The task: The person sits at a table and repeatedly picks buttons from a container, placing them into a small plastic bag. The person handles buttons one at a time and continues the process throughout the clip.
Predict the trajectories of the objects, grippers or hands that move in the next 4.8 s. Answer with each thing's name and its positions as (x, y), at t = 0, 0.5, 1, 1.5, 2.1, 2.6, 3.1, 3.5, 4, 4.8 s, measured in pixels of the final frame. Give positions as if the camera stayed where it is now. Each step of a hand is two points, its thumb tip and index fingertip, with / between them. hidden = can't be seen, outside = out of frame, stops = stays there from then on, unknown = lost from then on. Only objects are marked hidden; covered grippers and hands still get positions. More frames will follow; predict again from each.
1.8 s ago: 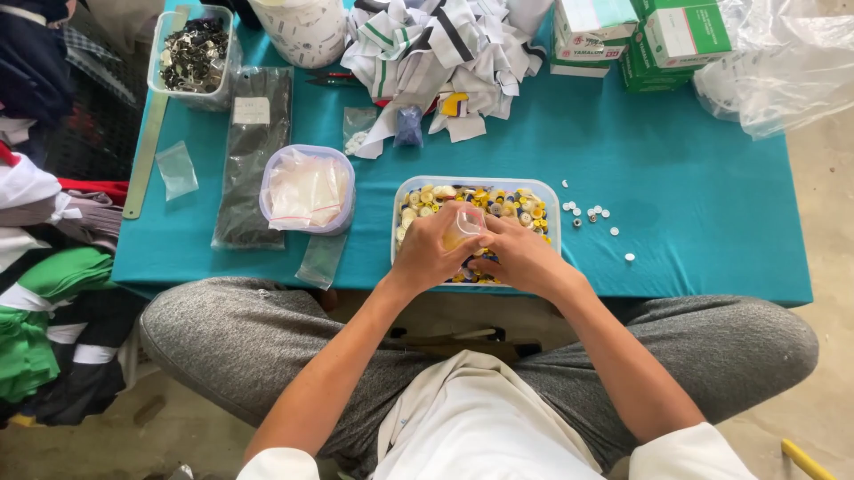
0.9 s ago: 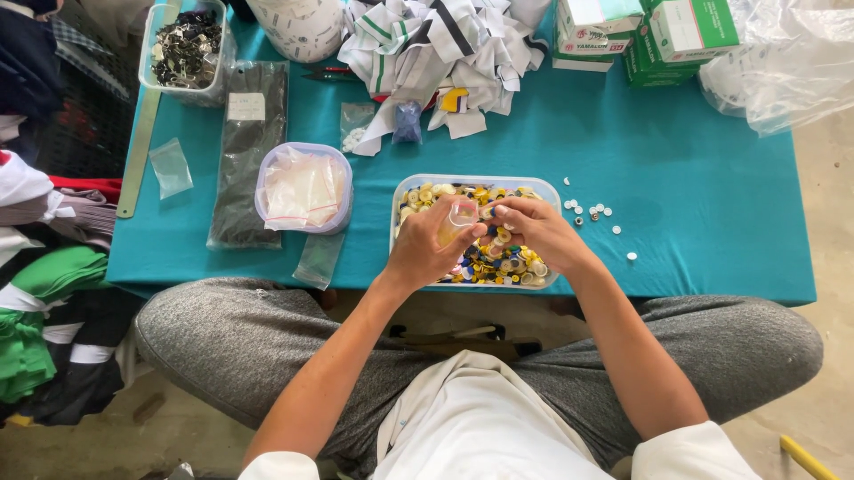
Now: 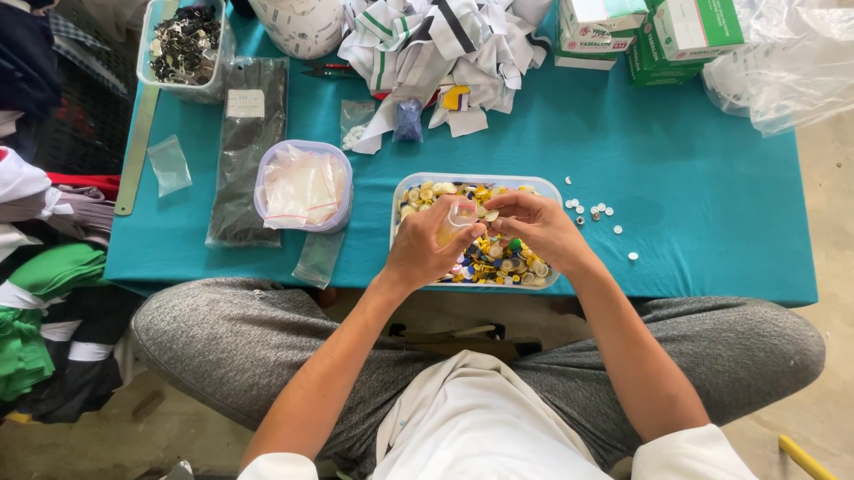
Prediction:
small clear zip bag of yellow buttons: (455, 221) (453, 220) (464, 230) (470, 237) (482, 229) (482, 225) (485, 228) (478, 232) (475, 235) (464, 236)
left hand: (484, 228)/(474, 208) (482, 227)/(473, 206) (488, 239)/(474, 220) (496, 255)/(486, 223) (488, 249)/(488, 229) (483, 243)/(488, 216) (478, 245)/(478, 237) (486, 248)/(480, 238) (489, 253)/(477, 240) (496, 256)/(477, 218)
right hand: (495, 222)/(488, 202) (493, 217)/(487, 208) (500, 217)/(503, 203) (487, 243)/(483, 222) (506, 227)/(495, 220) (511, 227)/(499, 218) (510, 225)/(496, 218) (503, 237)/(493, 223) (501, 235)/(490, 226) (478, 237)/(479, 236)

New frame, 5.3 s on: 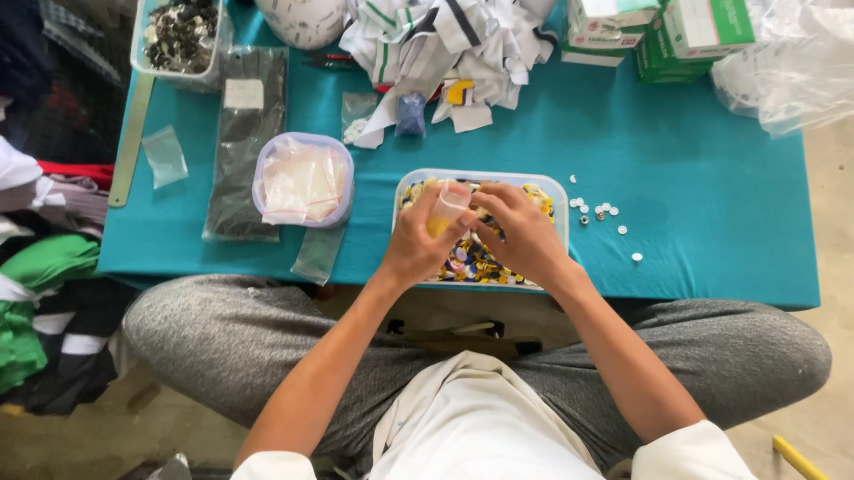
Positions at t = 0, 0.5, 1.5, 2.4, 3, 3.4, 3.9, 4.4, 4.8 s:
small clear zip bag of yellow buttons: (446, 209) (434, 206) (448, 218) (453, 222) (469, 235) (469, 239) (456, 225) stops
left hand: (477, 215)/(467, 198) (460, 206)/(452, 181) (476, 221)/(466, 203) (480, 225)/(470, 208) (492, 248)/(480, 216) (493, 251)/(485, 224) (480, 231)/(473, 205) stops
right hand: (477, 222)/(466, 197) (496, 245)/(484, 236) (513, 215)/(502, 193) (503, 219)/(501, 207) (506, 222)/(501, 213) (505, 225)/(492, 217) (478, 243)/(473, 233) (507, 219)/(481, 204) (503, 221)/(491, 204)

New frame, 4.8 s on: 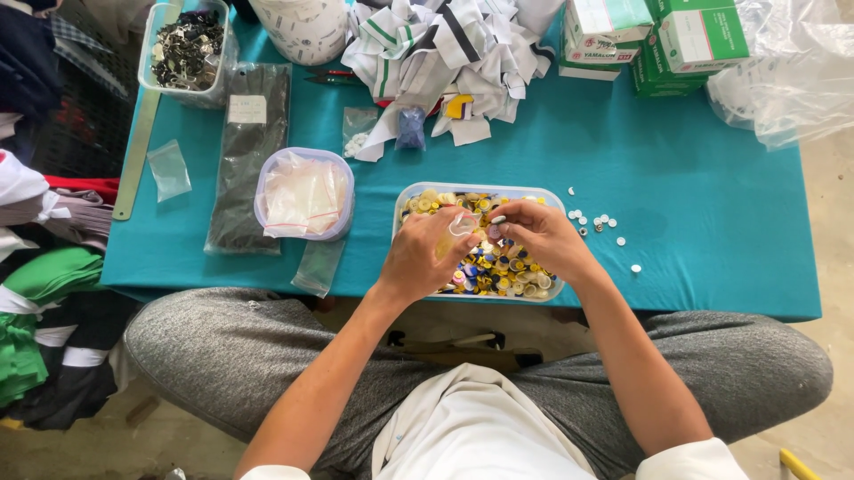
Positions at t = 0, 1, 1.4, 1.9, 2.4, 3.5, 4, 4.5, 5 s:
right hand: (502, 230)/(489, 213) (507, 234)/(493, 214) (504, 226)/(498, 215) (504, 230)/(499, 219) (510, 222)/(496, 213) (490, 244)/(488, 240) (504, 234)/(492, 227) (499, 230)/(489, 221) (495, 244)/(487, 241)

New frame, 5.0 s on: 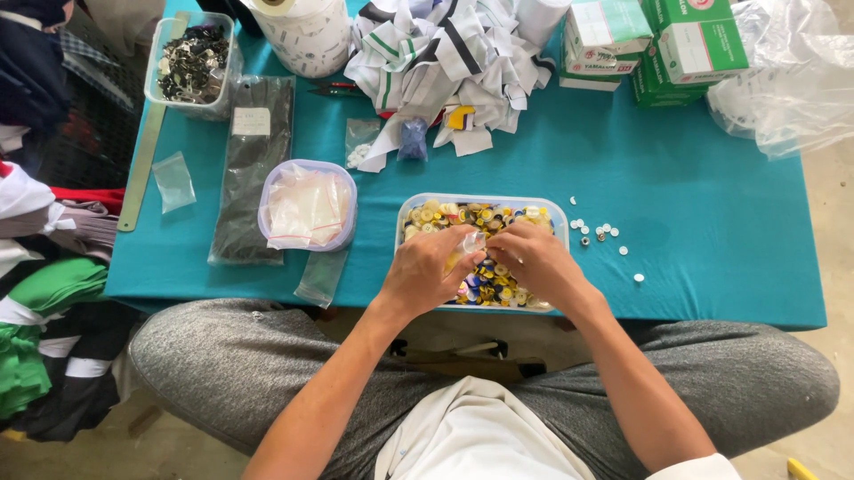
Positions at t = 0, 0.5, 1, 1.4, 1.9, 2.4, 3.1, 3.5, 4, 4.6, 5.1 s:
small clear zip bag of yellow buttons: (466, 249) (465, 246) (443, 234) (446, 237) (449, 240) (453, 241) (467, 256) (475, 248) (466, 232) (465, 237) (463, 242)
left hand: (482, 252)/(477, 232) (481, 249)/(477, 233) (468, 237)/(460, 215) (467, 240)/(463, 221) (469, 241)/(465, 224) (473, 242)/(468, 225) (490, 266)/(483, 234) (482, 269)/(484, 237) (481, 255)/(471, 232) (479, 256)/(475, 226) (485, 258)/(474, 236)
right hand: (498, 252)/(490, 249) (609, 222)/(604, 212) (593, 215)/(588, 205) (493, 228)/(489, 224) (495, 237)/(497, 233) (496, 239)/(500, 234) (493, 251)/(486, 238) (499, 251)/(487, 243) (509, 244)/(495, 230) (497, 257)/(491, 249) (499, 240)/(496, 228)

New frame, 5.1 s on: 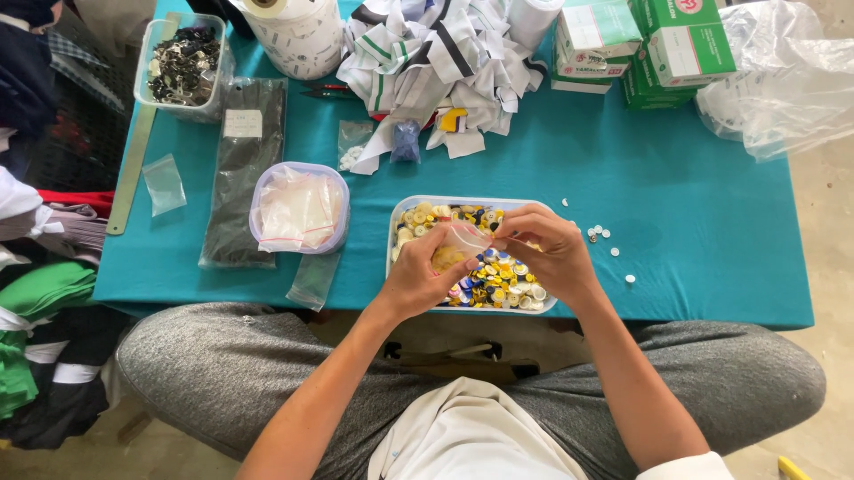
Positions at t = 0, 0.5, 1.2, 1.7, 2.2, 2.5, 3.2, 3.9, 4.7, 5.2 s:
small clear zip bag of yellow buttons: (459, 245) (466, 253) (457, 243) (440, 237) (440, 241) (442, 243) (447, 252) (447, 252) (454, 257) (460, 263)
left hand: (481, 261)/(471, 239) (483, 273)/(478, 245) (474, 263)/(462, 246) (471, 244)/(450, 224) (471, 248)/(452, 227) (473, 249)/(458, 224) (477, 261)/(464, 234) (478, 260)/(465, 234) (484, 265)/(472, 239) (488, 277)/(479, 243)
right hand: (495, 243)/(492, 231) (490, 255)/(480, 243) (507, 239)/(492, 219) (490, 255)/(480, 252) (502, 234)/(486, 231) (503, 237)/(495, 226) (504, 243)/(499, 221) (508, 246)/(497, 241) (496, 246)/(492, 240) (483, 268)/(471, 255)

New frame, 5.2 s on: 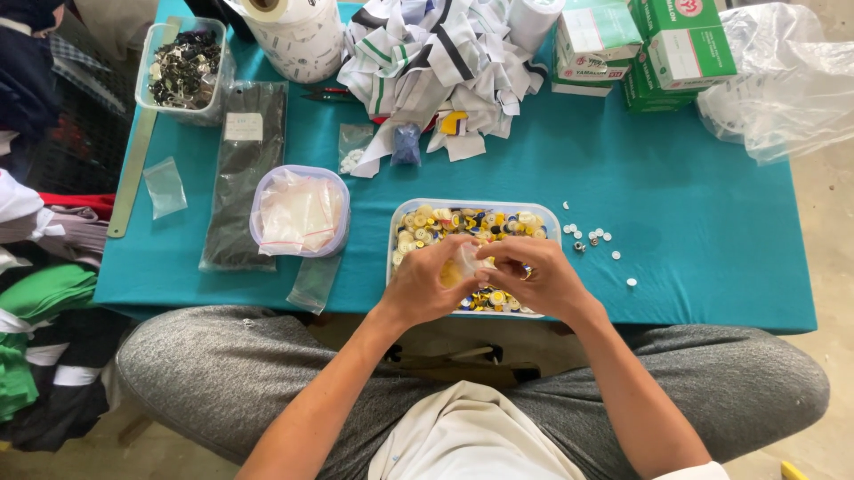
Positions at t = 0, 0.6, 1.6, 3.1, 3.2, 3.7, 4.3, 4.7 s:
small clear zip bag of yellow buttons: (460, 265) (467, 239) (448, 243) (452, 256) (452, 255) (457, 262) stops
left hand: (489, 279)/(480, 246) (481, 268)/(475, 238) (476, 253)/(460, 239) (487, 268)/(471, 239) (483, 265)/(471, 242) (491, 275)/(484, 245) stops
right hand: (484, 271)/(472, 257) (516, 249)/(505, 222) (507, 259)/(484, 235) (501, 263)/(488, 252) (500, 263)/(489, 252) (499, 261)/(489, 250) (501, 259)/(497, 243) (507, 251)/(495, 239)

